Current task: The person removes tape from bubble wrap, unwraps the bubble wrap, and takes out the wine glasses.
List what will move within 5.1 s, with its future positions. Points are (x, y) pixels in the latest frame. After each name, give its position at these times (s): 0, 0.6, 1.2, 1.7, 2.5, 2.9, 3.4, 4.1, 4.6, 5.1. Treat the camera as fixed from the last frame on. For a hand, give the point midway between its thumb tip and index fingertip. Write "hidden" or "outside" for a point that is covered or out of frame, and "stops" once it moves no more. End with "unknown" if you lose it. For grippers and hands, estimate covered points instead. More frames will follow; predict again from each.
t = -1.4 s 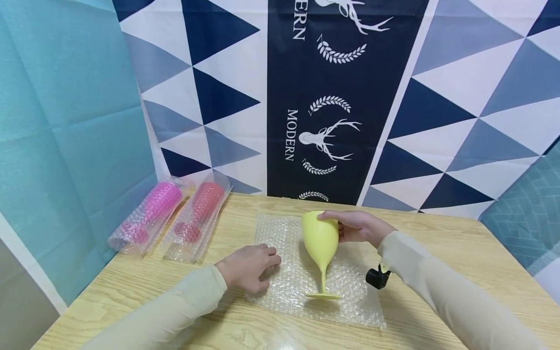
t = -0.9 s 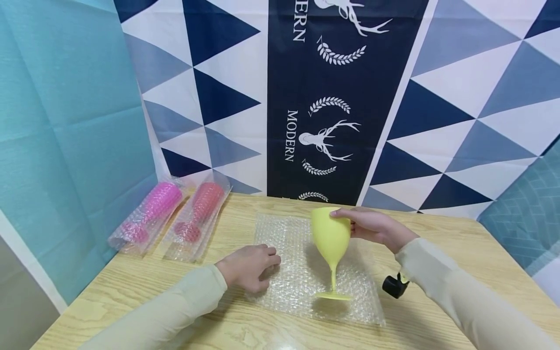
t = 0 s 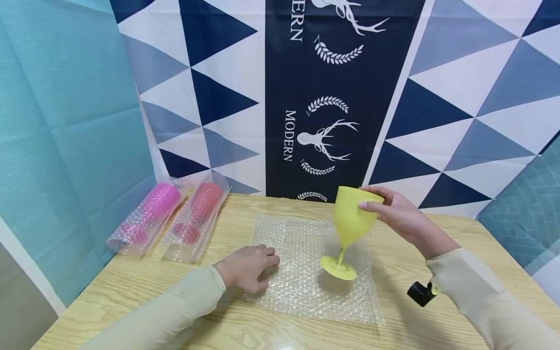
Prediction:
yellow plastic wine glass: (352, 223) (374, 207) (397, 196) (402, 196) (422, 200) stops
right hand: (369, 198) (392, 183) (415, 176) (423, 177) (444, 184) (445, 186) (448, 191) (415, 215) (369, 235) (353, 264)

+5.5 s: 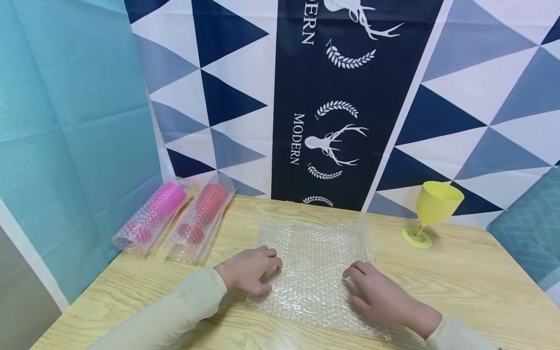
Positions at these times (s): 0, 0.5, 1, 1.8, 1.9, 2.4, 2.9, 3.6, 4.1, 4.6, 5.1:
red plastic wine glass: (206, 209) (206, 209) (206, 209) (206, 209) (206, 209) (206, 209) (203, 206) (207, 209) (214, 215) (224, 226) (232, 233)
clear bubble wrap sheet: (200, 219) (200, 219) (200, 219) (200, 219) (200, 219) (200, 219) (202, 214) (205, 216) (212, 226) (222, 236) (228, 246)
left hand: (282, 280) (283, 281) (288, 280) (253, 230) (241, 222) (210, 211) (205, 210) (212, 219) (218, 230) (227, 240) (234, 248)

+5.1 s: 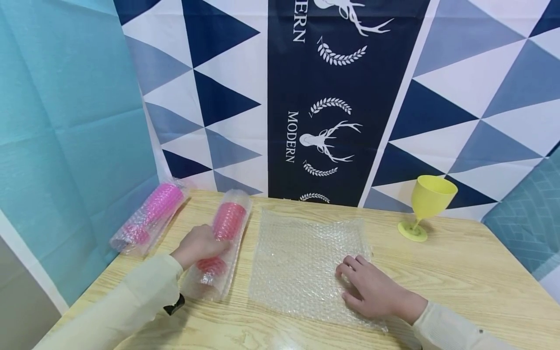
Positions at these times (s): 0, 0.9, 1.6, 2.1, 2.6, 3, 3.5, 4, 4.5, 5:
red plastic wine glass: (225, 231) (227, 231) (228, 233) (228, 232) (227, 233) (228, 232) (236, 223) (263, 219) (291, 224) (309, 240)
clear bubble wrap sheet: (220, 244) (222, 246) (223, 247) (224, 247) (223, 247) (224, 247) (232, 239) (260, 236) (289, 240) (307, 258)
left hand: (231, 247) (230, 245) (228, 244) (230, 245) (233, 247) (232, 245) (241, 235) (269, 231) (302, 238) (315, 249)

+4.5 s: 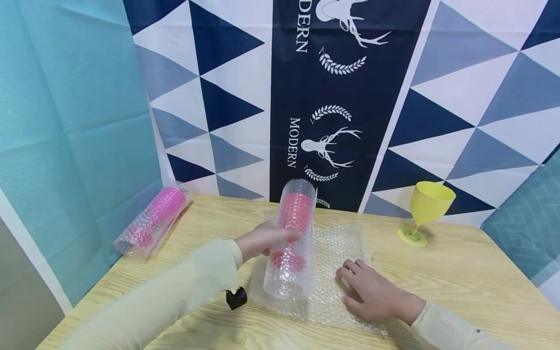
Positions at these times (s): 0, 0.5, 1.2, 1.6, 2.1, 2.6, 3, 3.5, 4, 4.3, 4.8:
red plastic wine glass: (293, 225) (311, 241) (313, 246) (311, 246) stops
clear bubble wrap sheet: (291, 240) (309, 259) (312, 265) stops
left hand: (303, 240) (316, 252) (322, 261) (319, 260) stops
right hand: (348, 290) (349, 290) (349, 289) (348, 289) (349, 290) (349, 266) (340, 242) (331, 230) stops

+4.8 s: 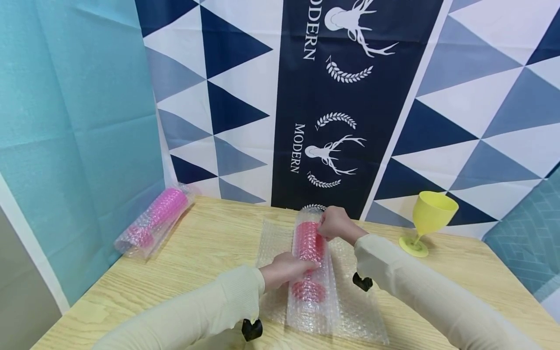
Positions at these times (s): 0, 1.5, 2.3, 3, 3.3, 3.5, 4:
right hand: (333, 233) (329, 234) (336, 233) (341, 233) (346, 233) (350, 234) (357, 237)

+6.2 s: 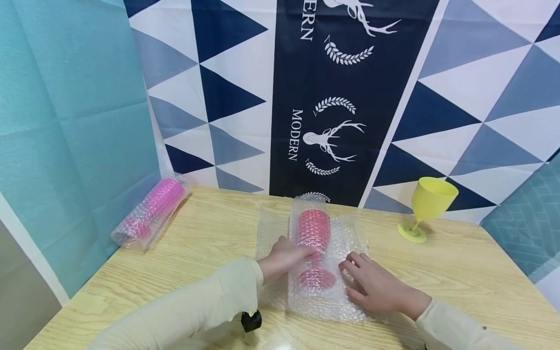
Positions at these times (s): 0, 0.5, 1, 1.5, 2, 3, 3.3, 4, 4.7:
clear bubble wrap sheet: (324, 261) (323, 261) (323, 260) (318, 260) (313, 261) (303, 262) stops
left hand: (311, 246) (334, 247) (339, 261) (332, 259) (320, 259) (266, 263) (256, 264) (260, 270) (267, 274)

